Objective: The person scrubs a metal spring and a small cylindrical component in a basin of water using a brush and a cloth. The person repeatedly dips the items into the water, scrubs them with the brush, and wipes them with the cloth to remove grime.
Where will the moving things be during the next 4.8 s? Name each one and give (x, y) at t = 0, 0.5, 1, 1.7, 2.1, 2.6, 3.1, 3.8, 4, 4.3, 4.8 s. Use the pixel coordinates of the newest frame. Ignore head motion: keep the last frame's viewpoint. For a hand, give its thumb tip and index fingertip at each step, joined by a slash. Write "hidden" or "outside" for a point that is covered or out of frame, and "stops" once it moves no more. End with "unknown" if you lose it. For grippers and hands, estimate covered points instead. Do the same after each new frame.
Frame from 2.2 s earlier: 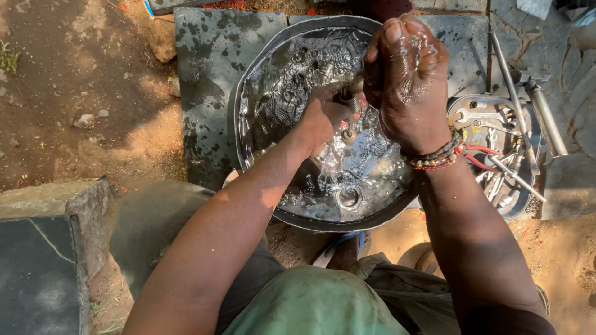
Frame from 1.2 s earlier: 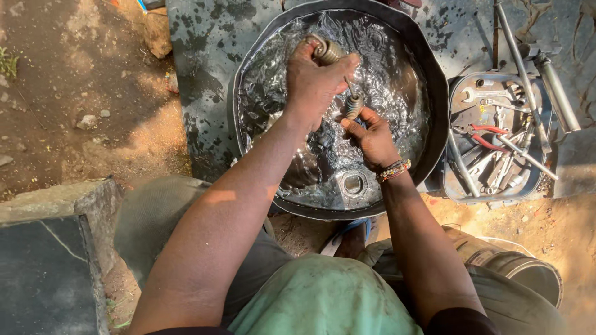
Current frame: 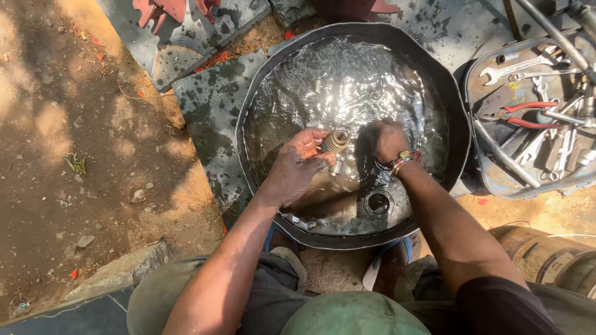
double-coil metal spring: (332, 149) (325, 140) (324, 132) (318, 134) (315, 132) (325, 125) (329, 125) (343, 134) (355, 121) (375, 99) (355, 102)
small blue cloth: (387, 135) (398, 124) (393, 124) (380, 124) (338, 195) (338, 195) (338, 195) (338, 195) (338, 195) hidden hidden
left hand: (333, 159)/(334, 138) (328, 151)/(327, 129) (334, 150)/(328, 126) (324, 132)/(310, 113) (312, 118)/(305, 107) (320, 129)/(306, 105) (317, 111)/(310, 99) (358, 127)/(352, 143) (373, 115)/(372, 125) (398, 101)/(388, 98) (348, 115)/(349, 123)
right hand: (370, 132)/(371, 125) (405, 117)/(401, 117) (321, 93)/(320, 113) (371, 105)/(368, 113) (336, 172)/(348, 145) (335, 159)/(350, 141) (346, 170)/(357, 150) (363, 161)/(363, 152) (358, 165)/(364, 157) (357, 179)/(364, 152) (392, 181)/(395, 156)

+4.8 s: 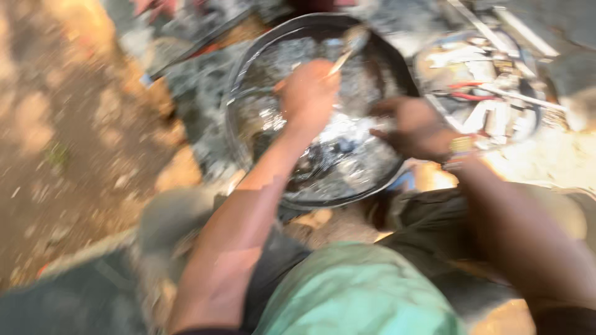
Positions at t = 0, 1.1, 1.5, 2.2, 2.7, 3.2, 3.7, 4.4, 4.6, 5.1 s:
double-coil metal spring: (335, 67) (318, 93) (313, 93) (332, 103) (357, 100) (357, 96) (358, 100) (361, 102) (358, 106) (365, 104)
left hand: (331, 79)/(332, 87) (319, 87)/(321, 92) (316, 91)/(317, 93) (340, 91)/(339, 93) (352, 91)/(353, 92) (352, 94)/(355, 90) (354, 96)/(358, 96) (356, 97)/(360, 97) (355, 97)/(360, 101) (363, 101)/(365, 100)
right hand: (373, 131)/(374, 111) (431, 105)/(451, 76) (417, 120)/(431, 97) (416, 122)/(415, 109) (374, 124)/(380, 117) (362, 134)/(366, 124) (362, 131)/(359, 118) (364, 136)/(359, 118) (364, 136)/(359, 127) (367, 141)/(361, 128)

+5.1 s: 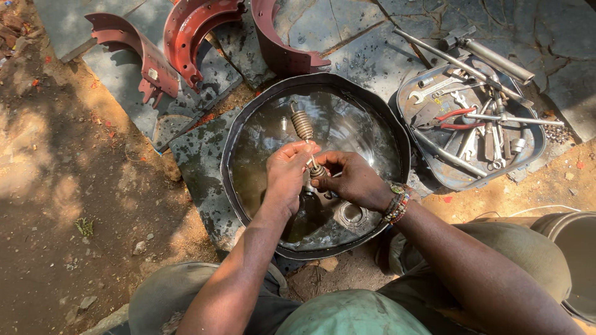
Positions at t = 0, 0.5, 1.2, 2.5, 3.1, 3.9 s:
double-coil metal spring: (310, 151) (311, 155) (290, 149) (268, 146) (258, 137) (286, 146)
left hand: (309, 148)/(313, 146) (310, 153)/(312, 151) (287, 149)/(294, 149) (273, 147)/(274, 143) (262, 140)/(265, 141) (289, 144)/(295, 144)
right hand: (314, 184)/(310, 172) (311, 176)/(313, 174) (302, 184)/(308, 171) (315, 156)/(316, 149) (324, 153)/(323, 150) (313, 168)/(310, 165)

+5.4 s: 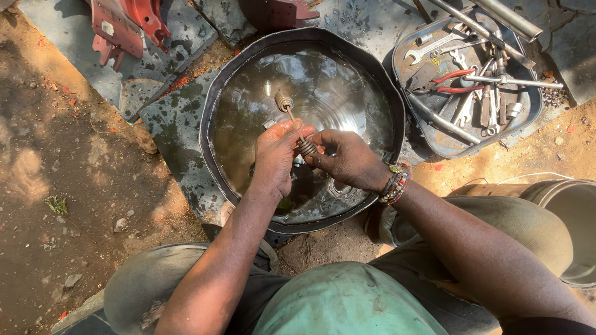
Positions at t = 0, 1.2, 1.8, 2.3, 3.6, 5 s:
double-coil metal spring: (295, 125) (293, 123) (293, 122) (293, 121) (302, 125) (336, 128)
left hand: (297, 121)/(304, 122) (295, 122)/(304, 125) (295, 122)/(301, 120) (294, 124)/(299, 120) (306, 130)/(308, 126) (293, 123)/(296, 120)
right hand: (307, 161)/(307, 150) (309, 159)/(306, 151) (310, 161)/(305, 148) (312, 161)/(306, 148) (311, 152)/(306, 149) (338, 142)/(333, 141)

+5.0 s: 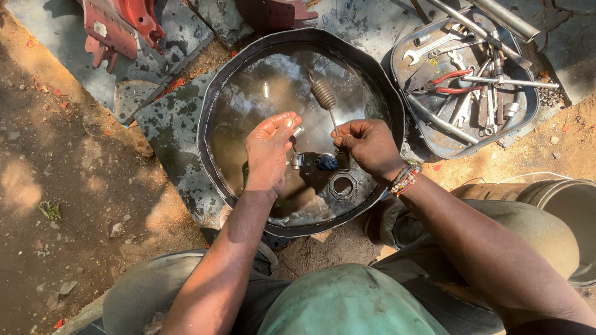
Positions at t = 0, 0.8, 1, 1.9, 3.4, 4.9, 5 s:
double-coil metal spring: (334, 126) outside outside hidden hidden hidden hidden
small blue cloth: (326, 162) (326, 162) (326, 162) (315, 146) hidden (313, 28) (313, 28)
left hand: (290, 122)/(293, 118) (283, 141)/(284, 138) (284, 136)/(284, 136) (264, 133)/(264, 130) (296, 134)/(282, 111) (285, 137)/(282, 112) (280, 125)/(268, 106)
right hand: (336, 141)/(331, 139) outside outside (313, 164)/(319, 143) (332, 139)/(317, 121) (330, 114)/(330, 111) (325, 117)/(323, 115)

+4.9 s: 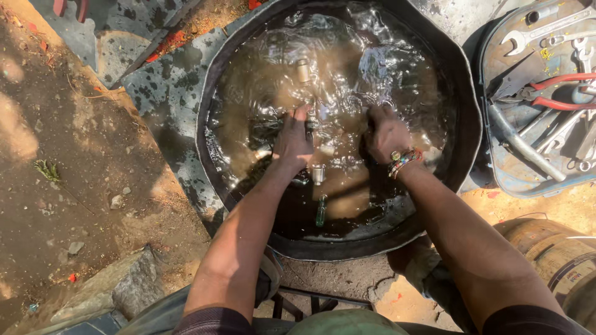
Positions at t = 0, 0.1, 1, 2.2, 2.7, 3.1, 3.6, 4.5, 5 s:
small blue cloth: (372, 65) (372, 65) hidden (262, 324) (250, 331) outside outside (395, 149) (363, 203)
thin metal spring: hidden hidden (324, 111) (297, 186) (300, 183) (302, 181) (304, 178) (329, 178) (345, 178)
left hand: (306, 139)/(306, 107) (302, 125)/(288, 100) (325, 114)/(329, 101) (270, 184)/(290, 186) (304, 173)/(327, 155) (286, 172)/(318, 155) (275, 167)/(305, 138) (350, 192)/(360, 193) (351, 210)/(353, 185)
right hand: (370, 121)/(371, 113) (362, 124)/(360, 119) (372, 164)/(361, 141) (283, 301)/(267, 285) (285, 240)/(310, 245) (261, 226)/(278, 222) (253, 309)/(265, 308) (375, 134)/(392, 134) (393, 191)/(370, 187)

